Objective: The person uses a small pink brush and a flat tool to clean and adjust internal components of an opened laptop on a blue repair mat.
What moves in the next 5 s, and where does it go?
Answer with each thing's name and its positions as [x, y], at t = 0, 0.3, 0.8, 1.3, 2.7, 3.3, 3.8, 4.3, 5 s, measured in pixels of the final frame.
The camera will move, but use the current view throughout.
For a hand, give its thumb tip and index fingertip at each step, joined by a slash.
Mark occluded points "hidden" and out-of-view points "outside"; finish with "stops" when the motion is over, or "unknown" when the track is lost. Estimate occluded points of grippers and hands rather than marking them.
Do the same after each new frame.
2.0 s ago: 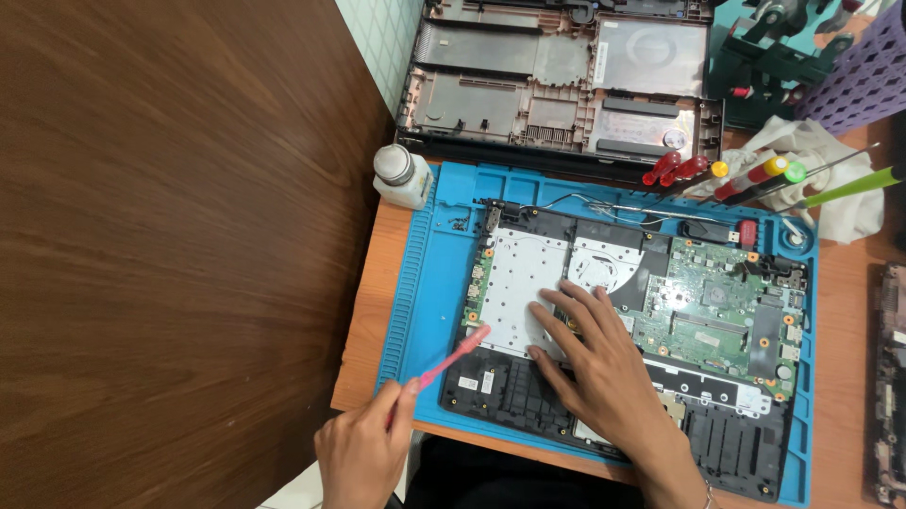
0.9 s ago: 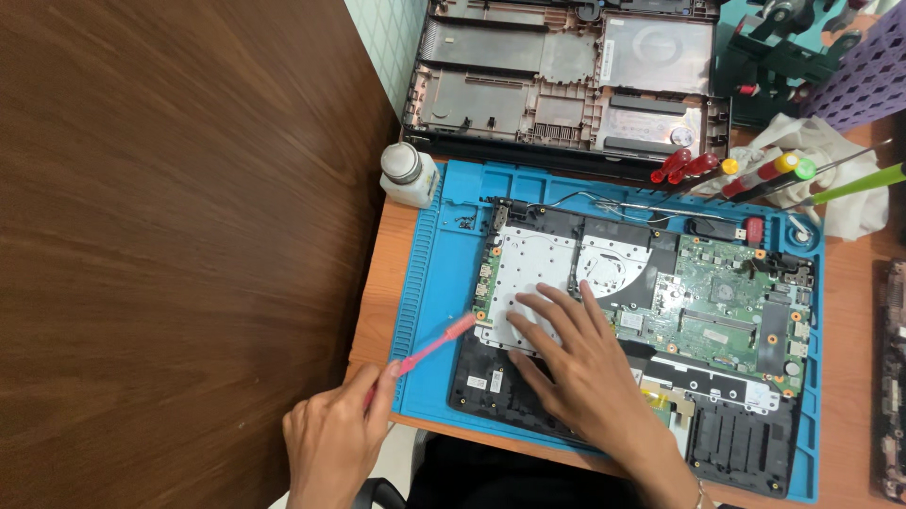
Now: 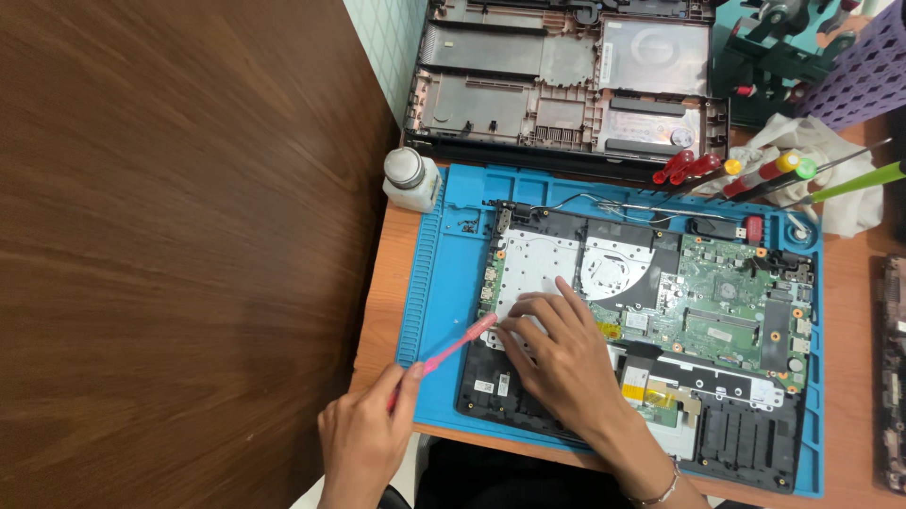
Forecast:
pink toothbrush: [443, 355] [449, 352] [460, 334] [468, 324] [461, 286] [446, 361] [404, 358] [449, 391] [465, 395]
left hand: [415, 370]/[406, 389] [422, 366]/[410, 390] [436, 353]/[424, 382] [445, 344]/[434, 366] [441, 308]/[432, 336] [422, 383]/[418, 406] [387, 392]/[381, 410] [423, 409]/[414, 430] [435, 422]/[428, 432]
right hand: [503, 338]/[507, 328] [526, 341]/[526, 320] [532, 340]/[531, 315] [540, 335]/[540, 305] [542, 335]/[542, 303] [541, 335]/[540, 305] [543, 336]/[541, 310] [540, 343]/[538, 314] [536, 396]/[539, 338]

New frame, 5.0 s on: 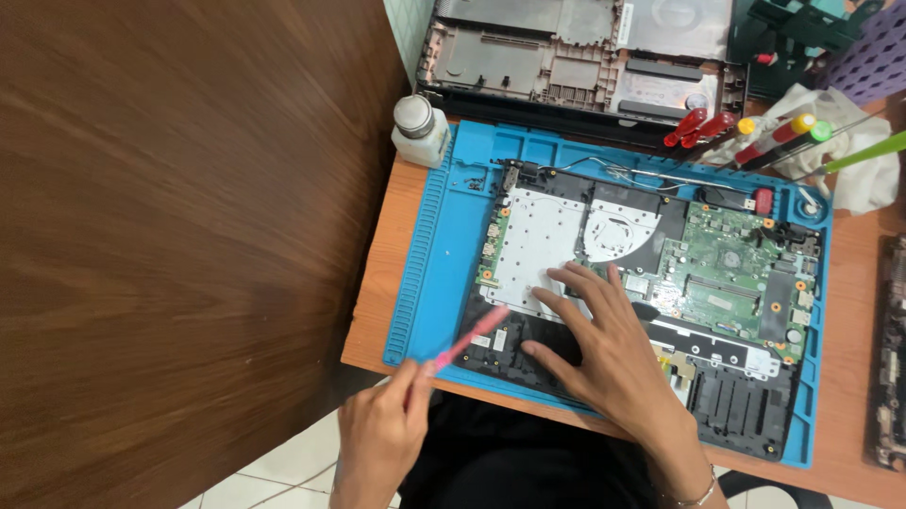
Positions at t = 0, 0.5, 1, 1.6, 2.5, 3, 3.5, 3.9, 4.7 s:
pink toothbrush: [459, 348] [459, 341] [414, 397] [411, 398] [408, 381] [415, 388] [421, 403] [429, 403] [450, 399]
left hand: [427, 370]/[420, 381] [430, 364]/[425, 378] [381, 420]/[369, 439] [377, 415]/[366, 437] [374, 403]/[364, 417] [385, 402]/[367, 420] [389, 416]/[366, 438] [396, 414]/[379, 432] [417, 405]/[393, 427]
right hand: [527, 348]/[534, 291] [522, 365]/[537, 293] [519, 368]/[530, 294] [519, 367]/[529, 299] [514, 381]/[531, 299] [515, 386]/[530, 303] [514, 386]/[528, 305] [519, 390]/[531, 311] [535, 394]/[543, 318]

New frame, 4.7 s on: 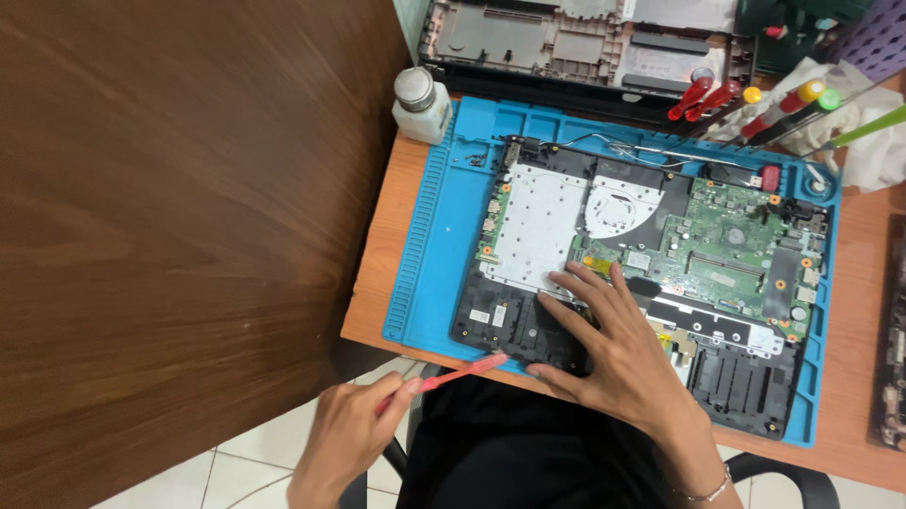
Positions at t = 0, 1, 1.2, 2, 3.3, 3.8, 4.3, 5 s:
pink toothbrush: [446, 378] [454, 368] [472, 373] [479, 370] [512, 370] [534, 377] [551, 382] [553, 387]
left hand: [413, 383]/[389, 405] [424, 370]/[401, 394] [441, 375]/[422, 391] [446, 368]/[429, 381] [482, 351]/[442, 375] [504, 359]/[464, 379] [520, 363]/[475, 383] [517, 361]/[474, 387]
right hand: [530, 371]/[538, 295] [538, 378]/[546, 297] [550, 381]/[556, 301] [619, 366]/[601, 325] [655, 357]/[649, 319] [656, 356]/[647, 320] [669, 357]/[661, 323] [684, 367]/[687, 328]

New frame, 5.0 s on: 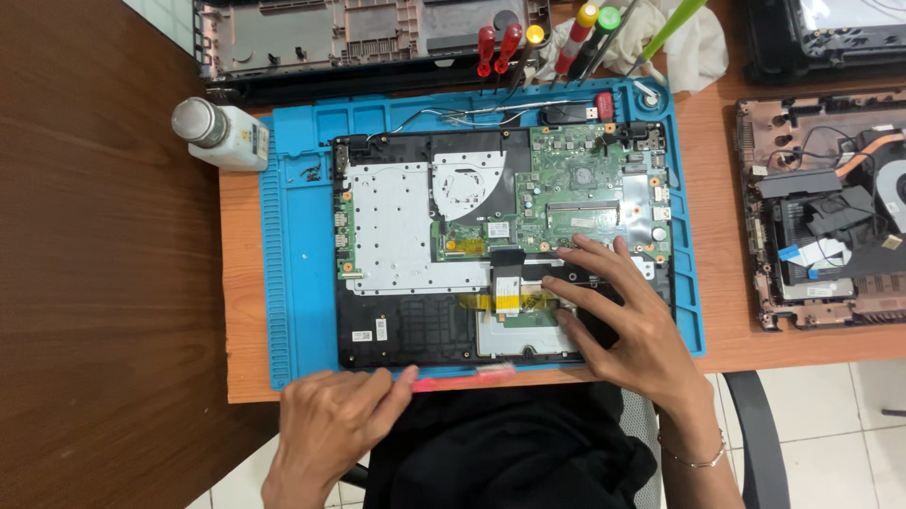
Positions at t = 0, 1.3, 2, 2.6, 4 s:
pink toothbrush: [449, 382] [525, 378] [533, 372] [567, 384] [570, 376]
left hand: [406, 370]/[369, 414] [486, 371]/[448, 397] [498, 366]/[457, 393] [530, 376]/[485, 399] [539, 372]/[494, 388]
right hand: [560, 319]/[546, 284] [628, 306]/[620, 275] [645, 306]/[637, 282] [657, 304]/[648, 280] [658, 305]/[647, 281]

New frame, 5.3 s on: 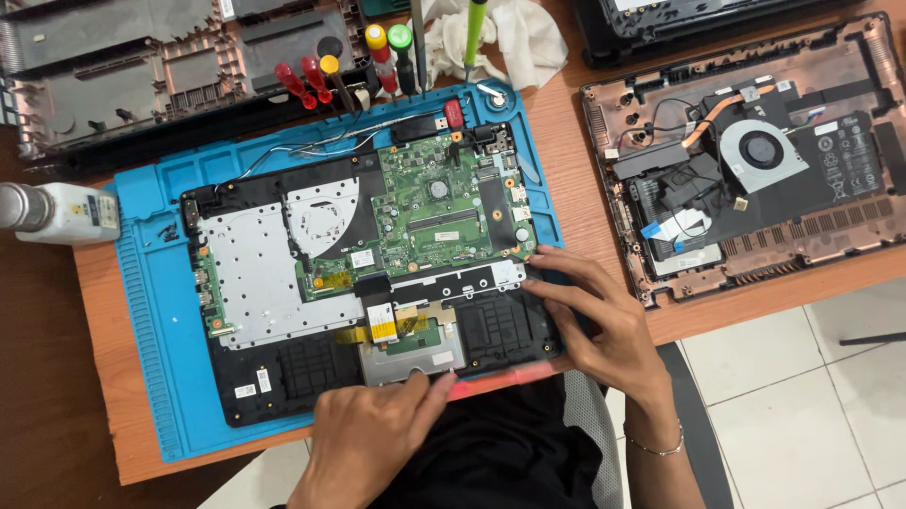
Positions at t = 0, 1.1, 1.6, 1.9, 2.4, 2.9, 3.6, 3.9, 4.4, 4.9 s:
pink toothbrush: [487, 383] [487, 368] [494, 359] [492, 356] [498, 356] [487, 320] [482, 297] [481, 284] [485, 274] [487, 286]
left hand: [448, 382]/[409, 411] [447, 365]/[415, 384] [456, 360]/[420, 379] [452, 360]/[418, 378] [460, 358]/[422, 379] [455, 330]/[419, 347] [448, 307]/[411, 328] [447, 293]/[407, 312] [454, 286]/[414, 310] [459, 297]/[419, 330]
right hand: [548, 304]/[527, 284] [582, 315]/[529, 288] [578, 317]/[529, 289] [579, 314]/[530, 288] [573, 304]/[532, 278] [569, 276]/[554, 241] [562, 277]/[551, 238] [565, 277]/[551, 237] [565, 276]/[557, 232] [565, 276]/[559, 230]

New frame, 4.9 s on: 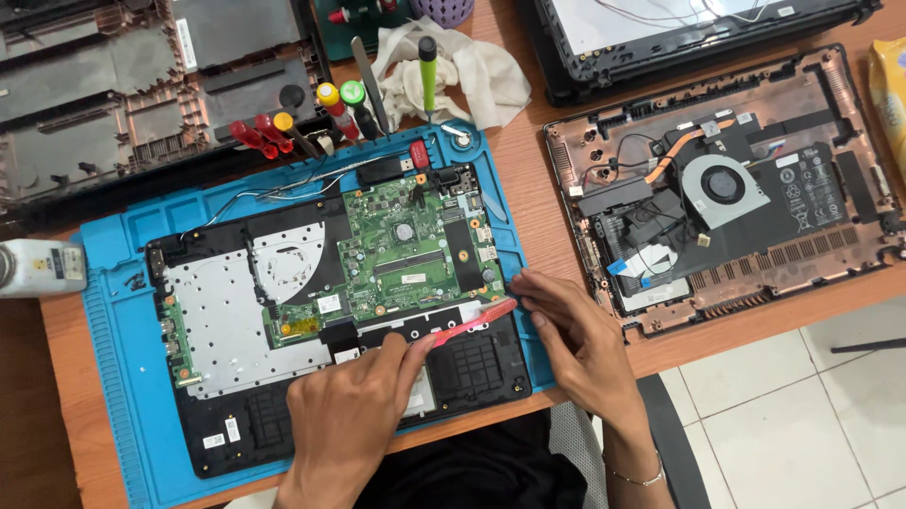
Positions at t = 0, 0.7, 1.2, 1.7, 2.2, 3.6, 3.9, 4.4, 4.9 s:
pink toothbrush: [456, 331] [452, 361] [461, 399] [456, 418] [466, 407] [468, 406] [471, 405] [472, 421] [448, 410]
left hand: [428, 343]/[389, 379] [416, 372]/[391, 385] [422, 405]/[390, 425] [414, 419]/[387, 433] [428, 416]/[397, 427] [429, 417]/[398, 433] [439, 413]/[404, 424] [435, 420]/[400, 438] [403, 418]/[375, 430]
right hand: [534, 317]/[525, 272] [533, 317]/[523, 275] [533, 317]/[523, 277] [532, 320]/[522, 279] [532, 319]/[521, 278] [530, 322]/[517, 284] [528, 324]/[515, 286] [529, 324]/[514, 286] [523, 329]/[510, 292]

